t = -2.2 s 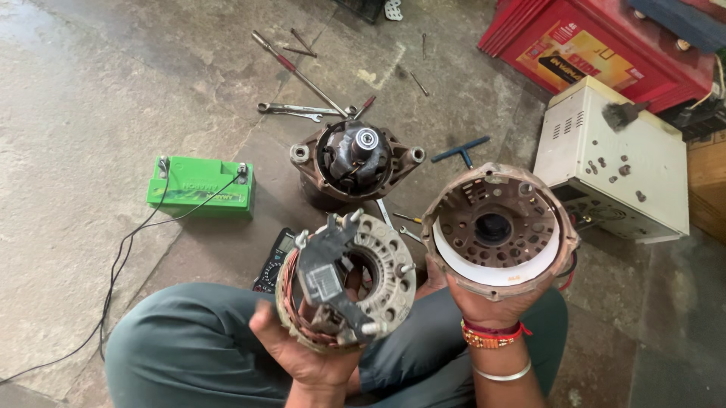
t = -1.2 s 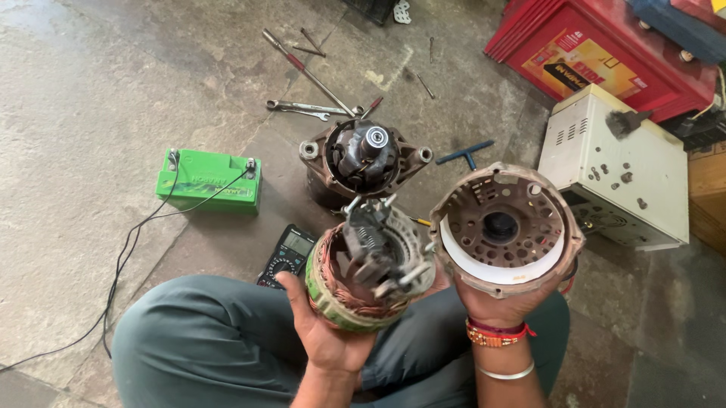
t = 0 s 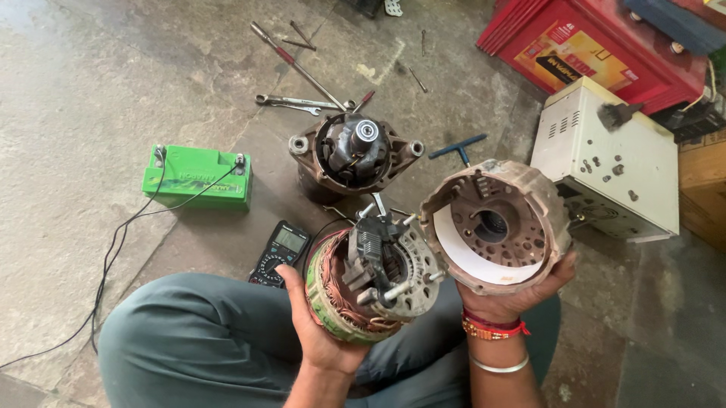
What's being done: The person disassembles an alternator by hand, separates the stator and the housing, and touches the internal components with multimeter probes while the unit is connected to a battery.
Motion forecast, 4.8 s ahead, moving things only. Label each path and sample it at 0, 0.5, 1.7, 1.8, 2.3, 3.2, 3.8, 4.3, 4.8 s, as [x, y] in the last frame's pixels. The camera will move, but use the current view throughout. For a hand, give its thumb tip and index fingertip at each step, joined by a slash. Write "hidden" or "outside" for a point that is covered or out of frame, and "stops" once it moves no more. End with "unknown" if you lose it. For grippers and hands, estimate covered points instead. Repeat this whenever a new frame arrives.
green-banded copper stator with rectifier: [369, 280] [355, 275] [355, 279] [356, 277] [373, 285] [362, 278] [356, 276] [351, 275] [347, 276]
perforated metal alternator rear housing: [496, 227] [522, 223] [522, 219] [522, 218] [513, 221] [463, 230] [430, 236] [433, 231] [423, 231]
left hand: [280, 268]/[346, 237] [315, 311]/[340, 246] [274, 297]/[317, 235] [278, 295]/[322, 231] [275, 275]/[350, 235] [308, 274]/[324, 232] [330, 281]/[321, 230] [326, 282]/[316, 230] [323, 279]/[318, 231]
right hand: [576, 256]/[534, 193] [594, 244]/[558, 187] [598, 234]/[567, 184] [597, 236]/[564, 182] [594, 261]/[554, 189] [516, 270]/[492, 212] [478, 268]/[461, 209] [486, 256]/[450, 215] [478, 249]/[439, 212]

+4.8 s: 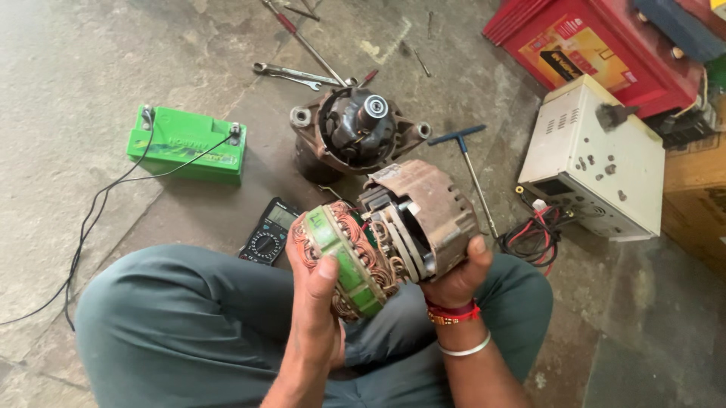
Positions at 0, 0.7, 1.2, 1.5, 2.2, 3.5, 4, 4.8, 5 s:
green-banded copper stator with rectifier: [349, 258] [349, 258] [343, 256] [314, 262] [310, 254] [310, 247] [313, 245] [307, 247] [306, 245]
perforated metal alternator rear housing: [425, 216] [423, 218] [408, 228] [391, 265] [383, 298] [374, 301] [383, 300] stops
left hand: [328, 260]/[319, 210] [336, 260]/[319, 213] [323, 262]/[327, 207] [278, 263]/[335, 200] [272, 262]/[356, 200] [279, 253]/[358, 209] stops
right hand: [482, 239]/[442, 199] [478, 242]/[445, 197] [450, 265]/[445, 201] [384, 351]/[463, 251] [421, 388]/[458, 222] [391, 374]/[423, 255] [407, 375]/[430, 259] [382, 382]/[430, 253] [387, 386]/[431, 250]

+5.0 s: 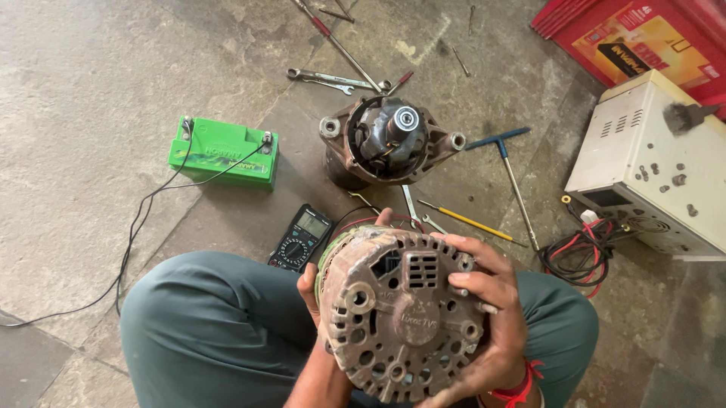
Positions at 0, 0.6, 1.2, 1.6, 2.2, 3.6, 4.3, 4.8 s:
perforated metal alternator rear housing: [405, 316] [413, 304] [397, 315] [398, 317] [399, 322] [383, 334] [385, 294] [380, 310]
left hand: [306, 263]/[388, 215] [311, 254]/[392, 219] [306, 257]/[390, 218] [303, 260]/[389, 217] [303, 259]/[392, 218] [290, 269]/[382, 217] [297, 253]/[360, 222] [294, 264]/[362, 221]
right hand: outside/[459, 271] [413, 401]/[467, 261] [396, 405]/[448, 273] [397, 406]/[451, 275] [408, 405]/[450, 281] [392, 398]/[439, 300] [396, 387]/[433, 251] [385, 405]/[431, 266]

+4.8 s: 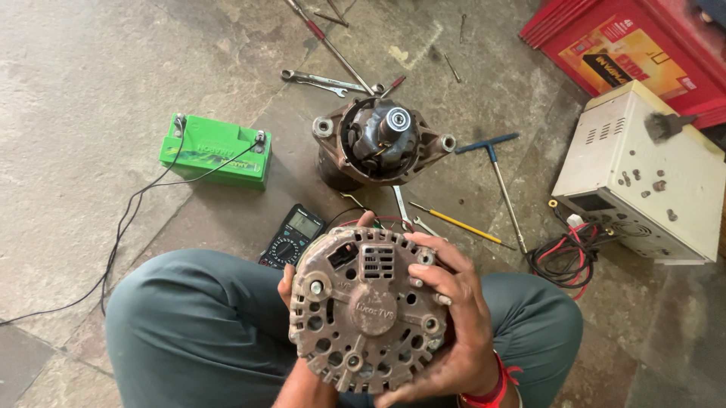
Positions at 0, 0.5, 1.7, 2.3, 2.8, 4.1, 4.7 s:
green-banded copper stator with rectifier: [320, 244] [310, 254] [334, 246] [326, 251] [322, 244] [298, 257] [312, 268]
perforated metal alternator rear housing: [370, 308] [371, 311] [353, 340] [353, 345] [354, 328] [369, 272] [373, 258]
left hand: [286, 263]/[354, 222] [281, 260]/[352, 221] [270, 272]/[376, 221] [253, 281]/[367, 220] [273, 264]/[364, 222] [274, 258]/[334, 215] [283, 251]/[336, 216]
right hand: [373, 402]/[421, 265] [381, 400]/[420, 269] [373, 401]/[448, 277] [378, 403]/[423, 287] [380, 400]/[415, 257] [419, 381]/[451, 205] [406, 329]/[410, 208]

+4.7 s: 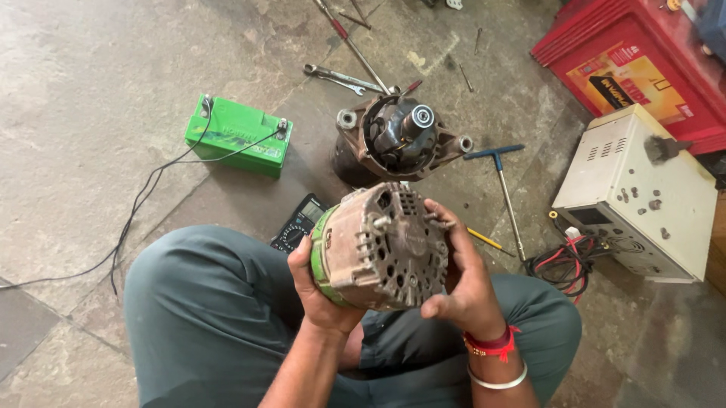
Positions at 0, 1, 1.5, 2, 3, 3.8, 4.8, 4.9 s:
green-banded copper stator with rectifier: [327, 254] [374, 243] [378, 241] [382, 241] [469, 225] [487, 234] [345, 290] [342, 293]
perforated metal alternator rear housing: [389, 247] [385, 198] [384, 197] [384, 197] [469, 154] [523, 158] [379, 225] [394, 233]
left hand: [300, 236]/[352, 206] [323, 231]/[372, 213] [333, 231]/[379, 219] [343, 232]/[374, 221] [404, 266]/[377, 201] [546, 377]/[549, 285] [307, 260]/[342, 223] [300, 262]/[341, 225]
right hand: [426, 310]/[426, 202] [413, 250]/[425, 180] [400, 280]/[425, 179] [414, 282]/[428, 179] [533, 221]/[497, 183] [543, 268]/[508, 213] [404, 303]/[477, 211] [409, 315]/[477, 201]

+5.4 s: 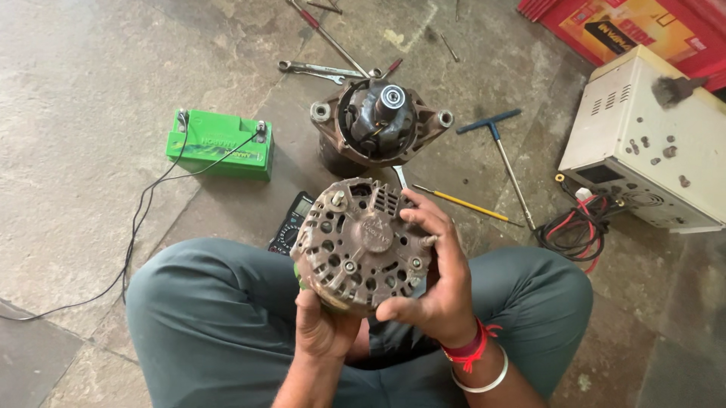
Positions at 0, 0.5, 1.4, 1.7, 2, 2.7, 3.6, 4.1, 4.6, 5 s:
green-banded copper stator with rectifier: [304, 278] [300, 277] [341, 268] [334, 270] [330, 268] [336, 262] [347, 273] [348, 274] [346, 265] [351, 259]
perforated metal alternator rear housing: [365, 244] [357, 244] [382, 241] [374, 243] [373, 245] [397, 310] [400, 329] [404, 322] [402, 322] [398, 330]
left hand: [302, 297]/[332, 242] [314, 293]/[331, 236] [360, 275]/[367, 244] [359, 272]/[362, 246] [350, 272]/[357, 246] [315, 315]/[350, 256] [317, 329]/[371, 260] [322, 327]/[369, 262] [319, 317]/[369, 255] [320, 323]/[372, 256]
right hand: [379, 314]/[409, 210] [374, 306]/[396, 211] [418, 248]/[395, 203] [412, 231]/[387, 214] [408, 247]/[393, 207] [468, 276]/[396, 233] [473, 321]/[405, 259] [461, 300]/[405, 255] [456, 286]/[402, 247] [474, 289]/[407, 254]

